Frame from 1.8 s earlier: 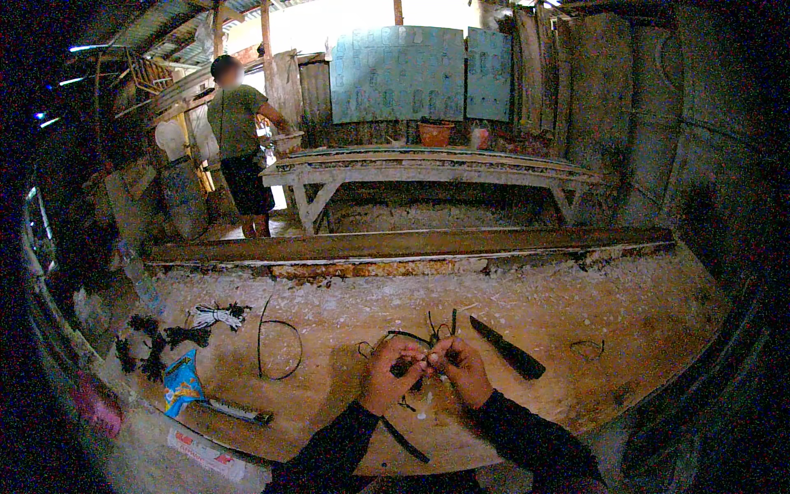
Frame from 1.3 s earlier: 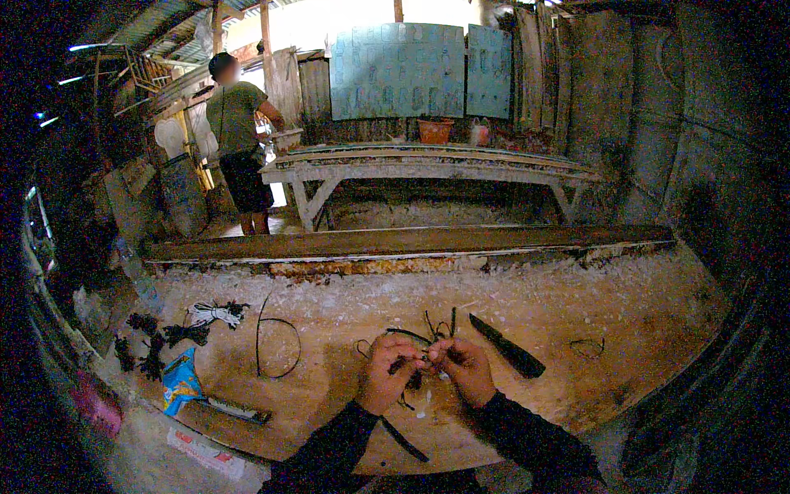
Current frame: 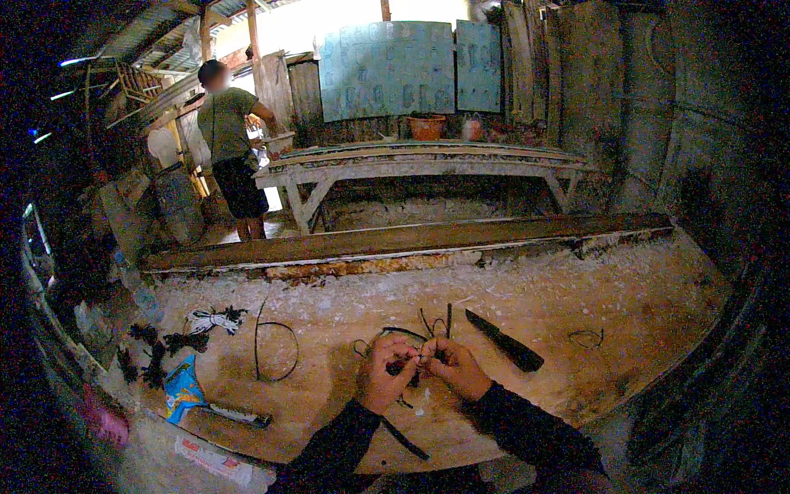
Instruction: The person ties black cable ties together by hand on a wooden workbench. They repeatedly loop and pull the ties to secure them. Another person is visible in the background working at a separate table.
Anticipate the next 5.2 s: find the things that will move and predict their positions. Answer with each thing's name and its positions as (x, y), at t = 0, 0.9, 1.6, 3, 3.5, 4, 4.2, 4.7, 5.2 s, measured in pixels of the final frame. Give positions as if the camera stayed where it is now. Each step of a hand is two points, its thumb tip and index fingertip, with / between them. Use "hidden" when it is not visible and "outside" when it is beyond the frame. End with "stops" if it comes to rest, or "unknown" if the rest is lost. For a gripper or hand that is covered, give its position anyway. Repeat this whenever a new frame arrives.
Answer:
black cable tie strip: (418, 354) (417, 356) (418, 356) (425, 351) (421, 350) (410, 342) (414, 342) (434, 359) (398, 353)
left hand: (418, 361)/(410, 352) (414, 362)/(410, 352) (418, 362)/(417, 357) (415, 358)/(412, 356) (403, 348)/(405, 349) (391, 342)/(384, 346) (398, 343)/(391, 349) (426, 379)/(415, 377) (378, 342)/(374, 340)
right hand: (422, 362)/(424, 359) (426, 358)/(424, 360) (423, 360)/(420, 357) (437, 348)/(436, 328) (443, 343)/(439, 330) (439, 350)/(430, 341) (429, 355)/(429, 340) (448, 342)/(446, 328) (423, 372)/(418, 365)

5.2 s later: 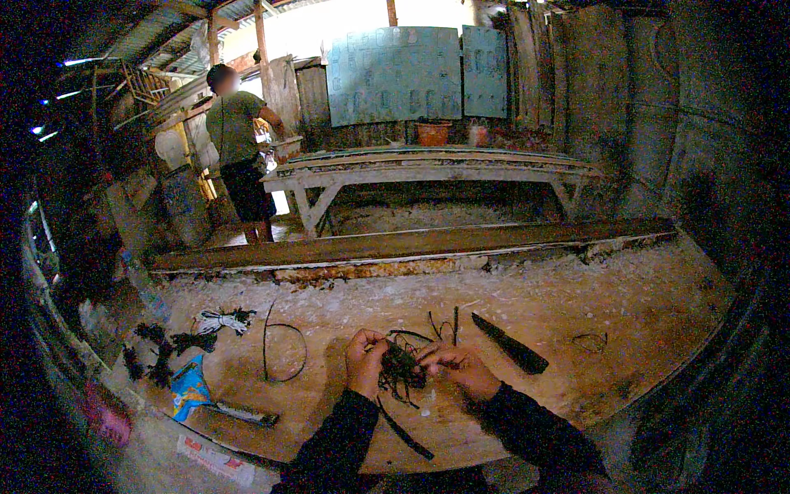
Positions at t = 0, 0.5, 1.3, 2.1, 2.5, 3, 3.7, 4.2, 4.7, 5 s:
black cable tie strip: (405, 354) (416, 355) (423, 345) (433, 359) (435, 350) (405, 355) (442, 370) (407, 353) (417, 359) (421, 352)
left hand: (385, 344)/(381, 343) (405, 351)/(402, 348) (402, 350)/(394, 351) (426, 375)/(421, 368) (419, 362)/(411, 364) (392, 343)/(388, 343) (436, 395)/(434, 391) (391, 342)/(385, 343) (403, 349)/(397, 351) (407, 349)/(399, 350)
right hand: (429, 373)/(424, 366) (434, 377)/(438, 371) (441, 348)/(440, 340) (441, 354)/(446, 351) (446, 341)/(451, 334) (426, 387)/(419, 382) (452, 343)/(458, 336) (429, 383)/(426, 375) (431, 381)/(435, 376) (434, 368)/(445, 366)

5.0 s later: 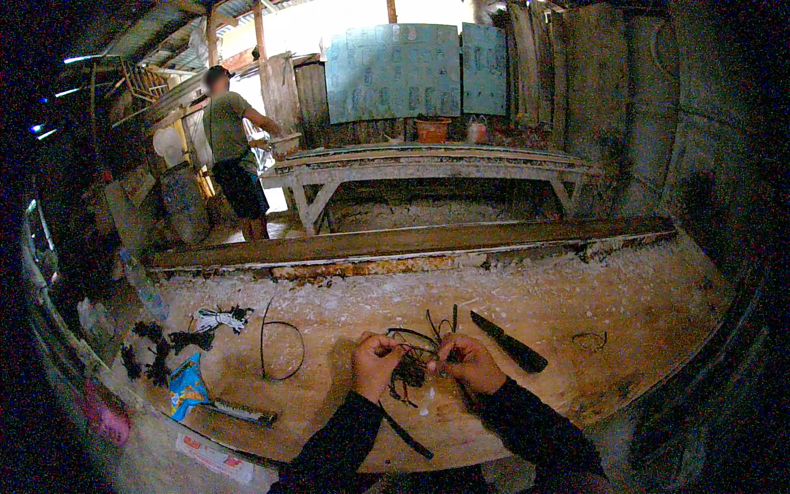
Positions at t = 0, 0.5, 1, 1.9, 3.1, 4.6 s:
black cable tie strip: (420, 351) (448, 358) (407, 349) (444, 360) (412, 357) (398, 356)
left hand: (405, 347)/(397, 348) (440, 387)/(436, 383) (386, 340)/(382, 340) (434, 376)/(434, 374) (399, 352)/(399, 347) (379, 337)/(375, 342)
right hand: (433, 367)/(443, 365) (451, 335)/(453, 326) (430, 366)/(428, 358) (446, 346)/(450, 340) (425, 380)/(427, 377) (425, 372)/(428, 369)

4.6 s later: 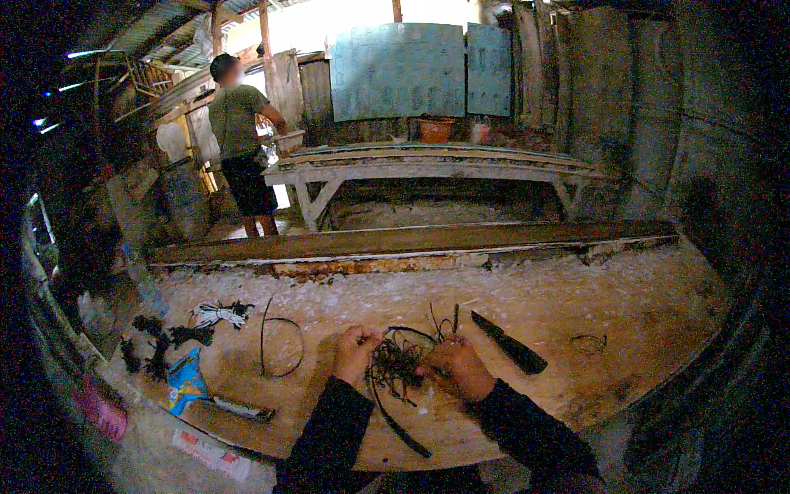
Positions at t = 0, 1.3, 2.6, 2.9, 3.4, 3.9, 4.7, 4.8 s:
black cable tie strip: (399, 354) (425, 349) (400, 333) (396, 332) (414, 321) (419, 299) (411, 329) (410, 329)
left hand: (380, 336)/(376, 340) (404, 353)/(411, 344) (339, 319)/(340, 314) (332, 316)/(334, 311) (354, 325)/(351, 322) (418, 355)/(417, 356) (423, 358)/(424, 360) (421, 358)/(424, 360)
right hand: (425, 371)/(428, 368) (439, 355)/(438, 347) (459, 358)/(462, 360) (465, 351)/(466, 355) (489, 324)/(487, 325) (446, 341)/(448, 338) (432, 363)/(437, 358) (432, 364)/(436, 358)

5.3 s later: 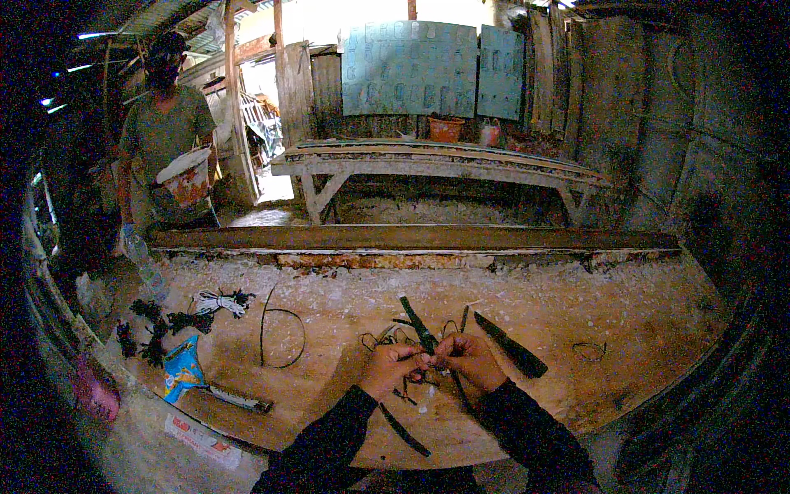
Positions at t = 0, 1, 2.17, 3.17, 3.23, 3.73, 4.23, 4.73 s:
black cable tie strip: (417, 326) (445, 347) (404, 323) (393, 327) (393, 327) (390, 322) (394, 337) (384, 322)
left hand: (426, 357)/(428, 356) (441, 380)/(434, 385) (415, 347)/(419, 350) (417, 350)/(419, 354) (416, 350)/(418, 352) (417, 347)/(418, 348) (422, 354)/(425, 352) (414, 344)/(415, 345)
right hand: (436, 361)/(441, 357) (454, 338)/(451, 318) (430, 378)/(423, 363) (438, 355)/(437, 350) (438, 356)/(435, 349) (432, 359)/(430, 359) (437, 356)/(433, 361) (431, 360)/(430, 350)

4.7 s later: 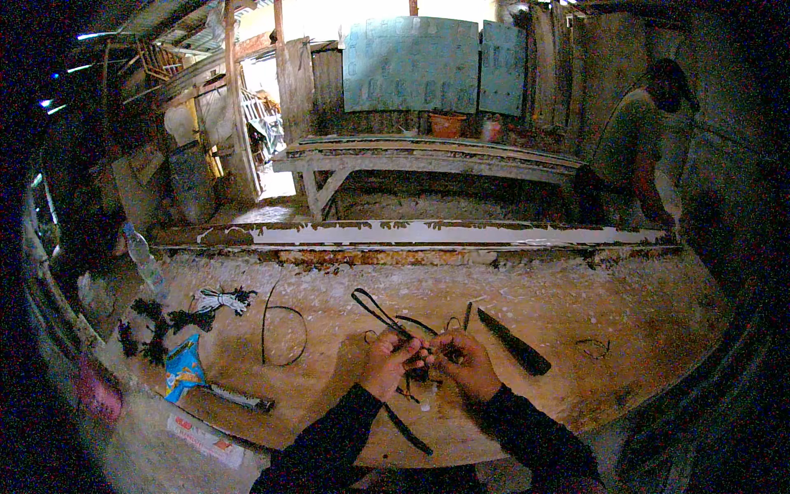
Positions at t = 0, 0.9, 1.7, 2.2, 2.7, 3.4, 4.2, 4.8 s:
black cable tie strip: (386, 319) (415, 320) (432, 318) (446, 322) (453, 323) (444, 316) (456, 326) (455, 332)
left hand: (416, 341)/(418, 342) (421, 347)/(418, 348) (426, 351)/(418, 348) (428, 353)/(422, 347) (426, 351)/(423, 346) stops
right hand: (434, 357)/(433, 348) (433, 365)/(430, 366) (438, 350)/(441, 351) (438, 350)/(440, 349) (440, 351)/(441, 348) (445, 364)/(438, 354) (447, 365)/(434, 350) (441, 355)/(441, 349)

